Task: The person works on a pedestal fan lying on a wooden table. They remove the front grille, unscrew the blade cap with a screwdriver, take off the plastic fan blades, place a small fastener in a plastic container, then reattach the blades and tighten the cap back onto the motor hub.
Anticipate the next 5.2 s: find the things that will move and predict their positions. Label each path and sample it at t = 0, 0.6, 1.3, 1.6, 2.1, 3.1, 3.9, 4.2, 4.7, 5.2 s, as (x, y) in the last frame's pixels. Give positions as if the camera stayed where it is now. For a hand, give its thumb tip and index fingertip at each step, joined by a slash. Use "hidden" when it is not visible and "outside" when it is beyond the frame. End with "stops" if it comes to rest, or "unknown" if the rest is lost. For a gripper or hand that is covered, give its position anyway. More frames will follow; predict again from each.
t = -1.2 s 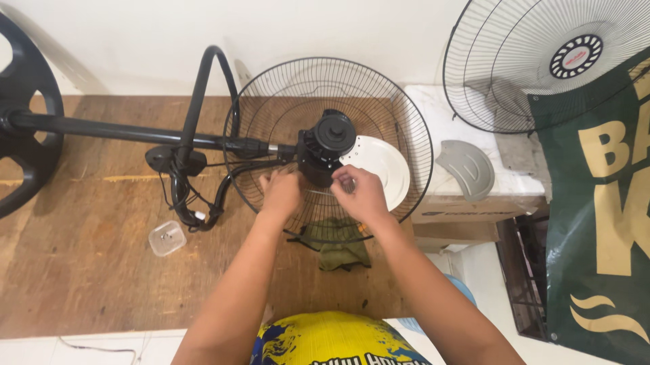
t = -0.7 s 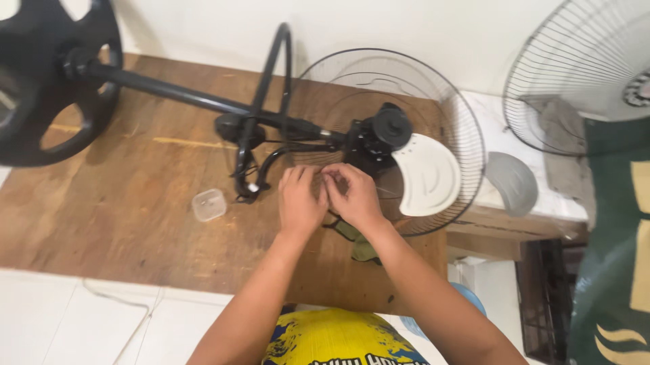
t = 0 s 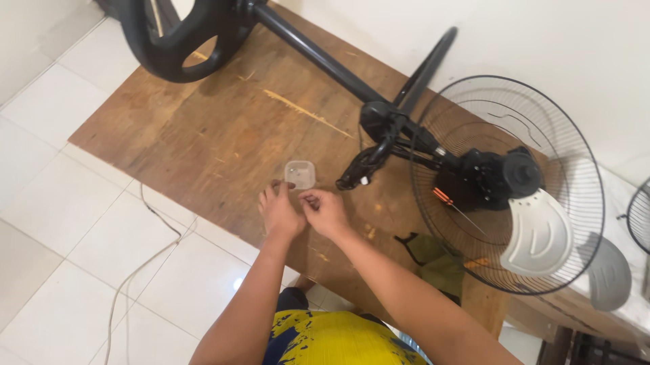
orange-handled screwdriver: (454, 207) (454, 207) (454, 207) (454, 207) (440, 207) (542, 203) (530, 204) (532, 204) (531, 194) (532, 201)
white plastic fan blade: (536, 233) (536, 233) (536, 233) (536, 233) (519, 243) (496, 239) stops
left hand: (303, 205)/(292, 183) (305, 201)/(287, 172) (389, 224)/(385, 213) (456, 229)/(462, 215) (437, 204)/(439, 197) (553, 199)/(550, 189) (545, 196)/(538, 185) (544, 200)/(540, 188) (542, 189)/(543, 171) (551, 191)/(541, 177)
right hand: (300, 198)/(297, 193) (292, 170)/(289, 161) (391, 210)/(382, 201) (464, 218)/(463, 207) (507, 216)/(547, 192) (485, 216)/(527, 200) stops

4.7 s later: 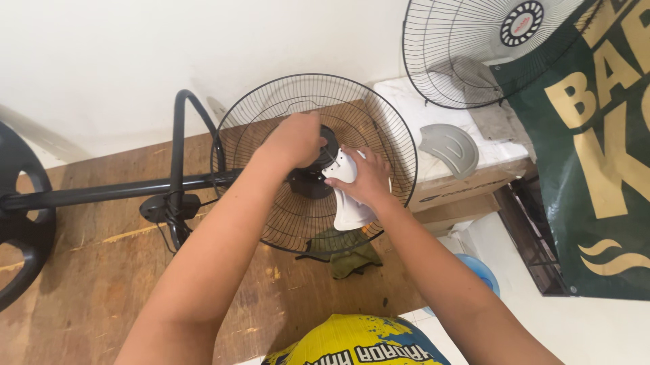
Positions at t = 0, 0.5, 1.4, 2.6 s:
orange-handled screwdriver: (326, 150) (333, 153) (333, 156) (339, 154)
left hand: (323, 143)/(313, 131) (331, 138)/(319, 134) (319, 137)/(319, 133) (342, 134)/(334, 129)

